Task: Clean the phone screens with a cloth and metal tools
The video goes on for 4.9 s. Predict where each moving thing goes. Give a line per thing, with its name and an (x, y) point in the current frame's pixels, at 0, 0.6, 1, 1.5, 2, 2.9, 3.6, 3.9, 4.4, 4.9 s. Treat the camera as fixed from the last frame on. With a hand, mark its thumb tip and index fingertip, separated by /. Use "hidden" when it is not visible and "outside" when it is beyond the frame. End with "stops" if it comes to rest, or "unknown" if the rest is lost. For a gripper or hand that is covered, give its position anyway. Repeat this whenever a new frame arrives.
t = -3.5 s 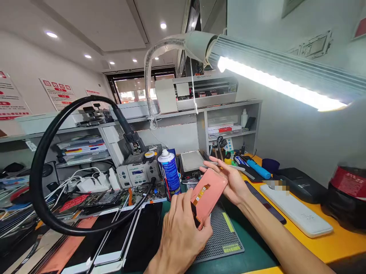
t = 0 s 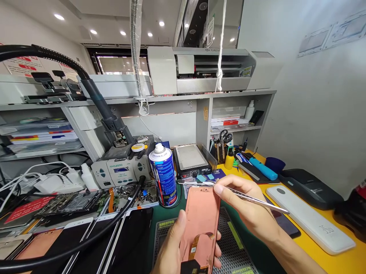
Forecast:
phone screen panel with copper-pink back and flex cable: (200, 232) (198, 231) (197, 234) (197, 228) (196, 230) (195, 230) (197, 224) (204, 231) (204, 219) (199, 214)
metal tweezers: (250, 199) (252, 195) (249, 196) (240, 191) (233, 192) (228, 193) (234, 191) (233, 189) (238, 186) (231, 193)
left hand: (180, 208)/(218, 237) (180, 204)/(219, 235) (178, 200)/(221, 233) (181, 199)/(218, 213) (179, 199)/(215, 207) (176, 197)/(213, 207) (182, 202)/(213, 206) (199, 217)/(212, 209) (213, 227)/(204, 202) (206, 229)/(190, 196)
right hand: (216, 186)/(216, 196) (220, 184)/(216, 192) (214, 182)/(212, 191) (210, 180)/(209, 187) (205, 184)/(205, 186) (203, 191)/(201, 183) (208, 188)/(206, 180) (209, 186)/(205, 178) (217, 177)/(210, 171) (218, 210)/(204, 172)

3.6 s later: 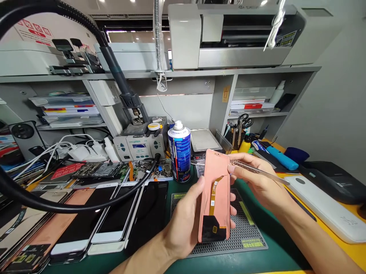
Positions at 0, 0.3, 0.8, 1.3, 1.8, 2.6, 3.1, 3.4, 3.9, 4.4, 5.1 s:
phone screen panel with copper-pink back and flex cable: (215, 196) (223, 202) (223, 193) (219, 188) (220, 190) (218, 188) (215, 187) (216, 186) (230, 194) (226, 203) (229, 221)
metal tweezers: (258, 171) (257, 170) (263, 167) (258, 171) (265, 172) (272, 169) (271, 167) (271, 167) (266, 169) (284, 177) (289, 172)
left hand: (202, 177)/(232, 184) (221, 190)/(232, 186) (233, 200)/(223, 179) (222, 202)/(208, 172) (221, 202)/(207, 173) (214, 196)/(205, 172) (213, 196)/(204, 173) (213, 195)/(205, 171) (228, 213)/(224, 187) unknown
right hand: (229, 166)/(226, 160) (230, 164)/(224, 158) (240, 157)/(231, 151) (244, 185)/(226, 151) (256, 182)/(228, 152) (250, 167)/(239, 161) (245, 166)/(238, 162) (244, 165)/(237, 161) (264, 187)/(232, 149) (244, 166)/(241, 173) (269, 166)/(263, 169)

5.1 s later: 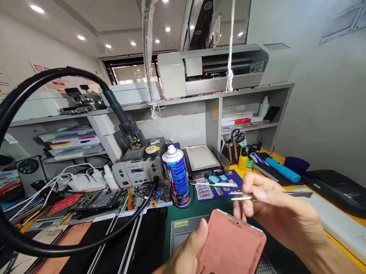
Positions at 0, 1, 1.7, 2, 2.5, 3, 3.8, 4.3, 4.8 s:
phone screen panel with copper-pink back and flex cable: (229, 253) (220, 226) (207, 224) (209, 223) (209, 224) (208, 223) (206, 223) (206, 220) (196, 214)
metal tweezers: (272, 195) (295, 192) (291, 228) (282, 223) (276, 218) (270, 219) (272, 219) (294, 210) (258, 206)
left hand: (199, 216)/(235, 227) (215, 246)/(217, 206) (230, 261)/(199, 197) (230, 263)/(198, 197) (230, 262)/(198, 197) (227, 262)/(197, 197) (223, 259)/(196, 196) (225, 257)/(197, 193) (208, 240)/(196, 191)
right hand: (254, 188)/(248, 192) (263, 178)/(257, 176) (267, 230)/(259, 227) (262, 223)/(254, 221) (260, 218)/(252, 216) (258, 219)/(252, 217) (257, 219)/(249, 216) (259, 189)/(249, 205) (226, 209)/(235, 224)

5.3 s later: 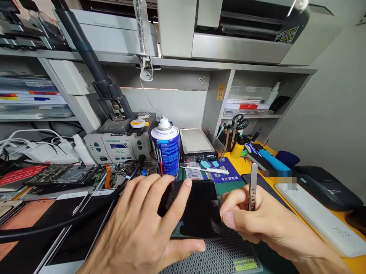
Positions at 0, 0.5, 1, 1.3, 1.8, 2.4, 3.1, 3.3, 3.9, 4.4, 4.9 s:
metal tweezers: (252, 193) (246, 193) stops

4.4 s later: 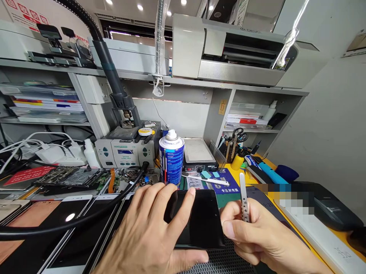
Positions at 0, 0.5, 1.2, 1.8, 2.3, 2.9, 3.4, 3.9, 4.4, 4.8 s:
metal tweezers: (244, 203) (243, 204) (244, 205) (244, 204) (245, 205) (244, 206) (242, 205) (244, 201) (249, 199) (255, 202)
left hand: (196, 252)/(193, 193) (199, 254)/(193, 194) (198, 257)/(193, 194) (203, 261)/(195, 196) (205, 262)/(196, 195) (203, 259)/(196, 197) (202, 255)/(196, 197) (199, 238)/(194, 192) (196, 229)/(192, 193) (195, 226)/(188, 192)
right hand: (221, 225)/(234, 235) (221, 226)/(235, 236) (223, 228)/(236, 237) (222, 226)/(238, 237) (225, 229)/(239, 236) (226, 233)/(239, 240) (229, 234)/(240, 237) (224, 216)/(239, 227) (225, 210)/(239, 224) (227, 210)/(236, 224)

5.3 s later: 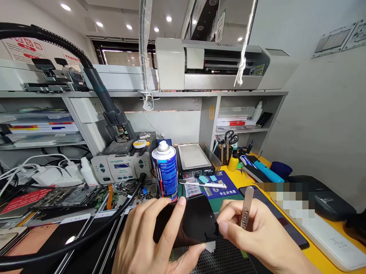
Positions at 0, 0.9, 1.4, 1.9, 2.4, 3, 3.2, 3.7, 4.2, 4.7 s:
phone screen panel with copper-pink back and flex cable: (183, 224) (184, 229) (186, 232) (189, 241) (196, 260) (196, 260) (195, 261) (193, 256) (191, 251) (184, 241)
metal tweezers: (246, 213) (243, 213) (238, 213) (235, 203) (255, 206) (247, 216) (247, 216) (268, 195) (257, 200) (250, 193)
left hand: (191, 234)/(183, 203) (189, 239)/(186, 201) (188, 246)/(188, 205) (201, 260)/(196, 210) (188, 224)/(214, 273) (189, 227)/(215, 263) (190, 228)/(220, 271) unknown
right hand: (216, 230)/(227, 239) (222, 227)/(227, 243) (224, 234)/(231, 245) (216, 220)/(236, 240) (224, 214)/(222, 222) (216, 216)/(210, 222) (217, 216)/(210, 221) (264, 176)/(249, 199) (249, 199)/(237, 194) (237, 187)/(232, 185)

